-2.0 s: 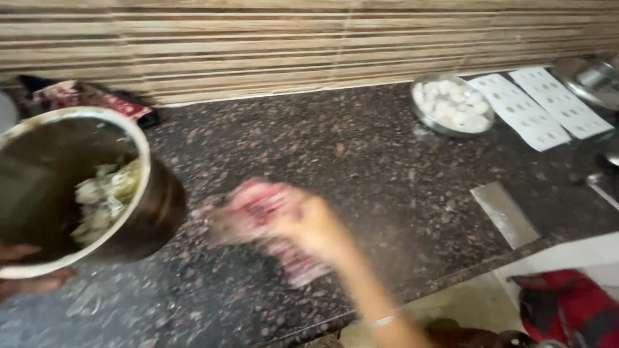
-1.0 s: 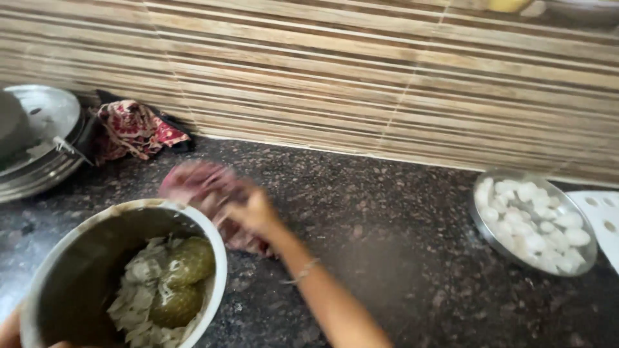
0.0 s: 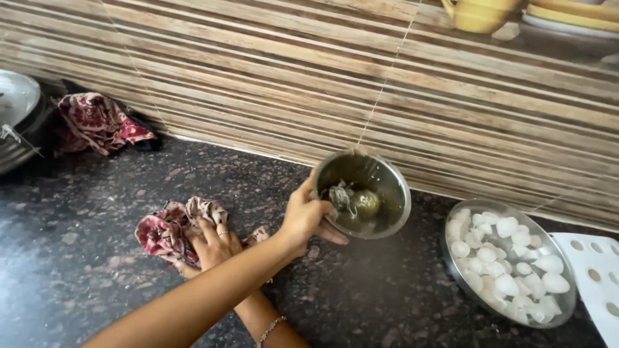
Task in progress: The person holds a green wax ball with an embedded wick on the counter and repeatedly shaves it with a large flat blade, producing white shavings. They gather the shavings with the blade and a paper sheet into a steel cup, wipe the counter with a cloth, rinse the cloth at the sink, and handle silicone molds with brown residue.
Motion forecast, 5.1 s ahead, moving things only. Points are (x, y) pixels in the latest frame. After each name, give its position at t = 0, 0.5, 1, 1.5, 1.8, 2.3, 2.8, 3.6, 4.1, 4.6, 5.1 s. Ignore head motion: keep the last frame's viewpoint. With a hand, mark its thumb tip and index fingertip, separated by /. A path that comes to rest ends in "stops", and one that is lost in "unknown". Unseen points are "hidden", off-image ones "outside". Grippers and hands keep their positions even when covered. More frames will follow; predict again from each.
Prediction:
steel cup with green wax and shavings: (360, 196) (358, 214) (358, 214) (358, 214) (358, 214) (358, 214) (358, 214) (358, 214) (358, 214) hidden hidden
pink patterned cloth: (182, 230) (227, 253) (126, 253) outside outside (237, 298) outside (270, 192) (22, 207) outside (110, 338)
left hand: (327, 210)/(321, 161) (202, 248)/(202, 208) (105, 290)/(112, 233) outside outside outside outside outside outside outside outside
right hand: (181, 268)/(188, 232) (238, 216)/(233, 206) (122, 215)/(136, 191) outside/(165, 326) outside (233, 290)/(253, 305) outside (254, 186)/(276, 173) (8, 230)/(33, 200) outside outside

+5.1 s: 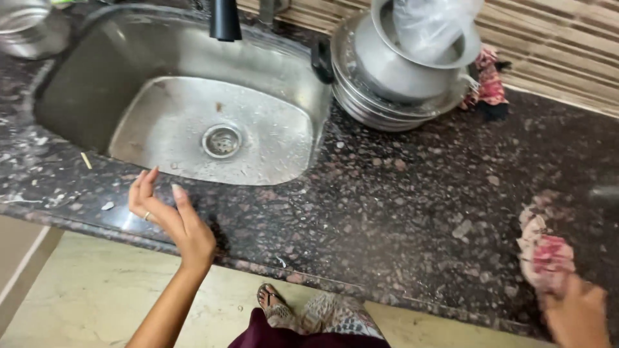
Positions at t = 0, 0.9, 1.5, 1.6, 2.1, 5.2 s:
pink patterned cloth: (545, 251) (214, 166) (17, 128) outside (266, 146) outside
left hand: (179, 187)/(157, 172) outside outside outside (119, 283)/(92, 260) outside
right hand: (542, 294)/(563, 270) (249, 190)/(243, 159) (51, 135)/(36, 128) (28, 105)/(2, 82) (289, 178)/(268, 154) unknown

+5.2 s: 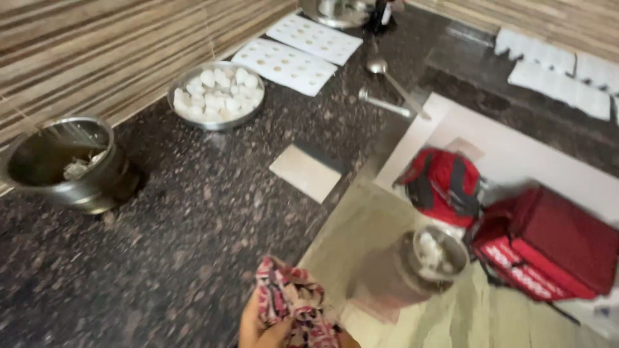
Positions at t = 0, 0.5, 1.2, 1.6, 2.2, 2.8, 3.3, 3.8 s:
pink patterned cloth: (292, 304) (269, 250) outside outside (191, 243) hidden hidden hidden
flat steel scraper blade: (309, 171) (309, 171) (247, 219) (107, 282) hidden hidden hidden hidden
left hand: (298, 314)/(284, 272) (281, 267)/(266, 236) outside outside/(50, 345) (272, 285)/(226, 242) outside (599, 332)/(598, 318) (602, 266)/(607, 263)

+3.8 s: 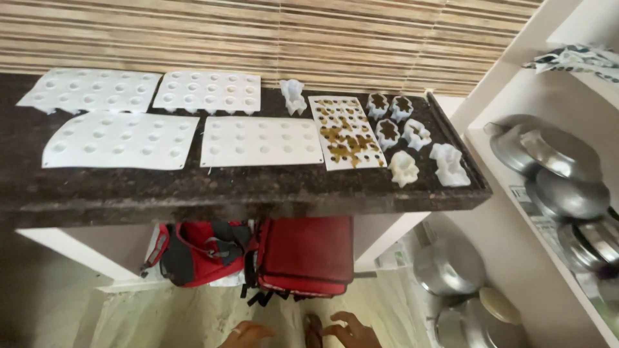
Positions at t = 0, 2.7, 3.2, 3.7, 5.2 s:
white silicone mold tray with round cavities: (261, 141) hidden hidden hidden (271, 161)
figure-shaped silicone mold filled with brown wax: (377, 104) (378, 104) (375, 112) (372, 110) (309, 222)
right hand: (334, 339)/(330, 334) (372, 96)/(385, 85) (368, 110)/(392, 88) (366, 105)/(392, 81) (320, 201)/(304, 184)

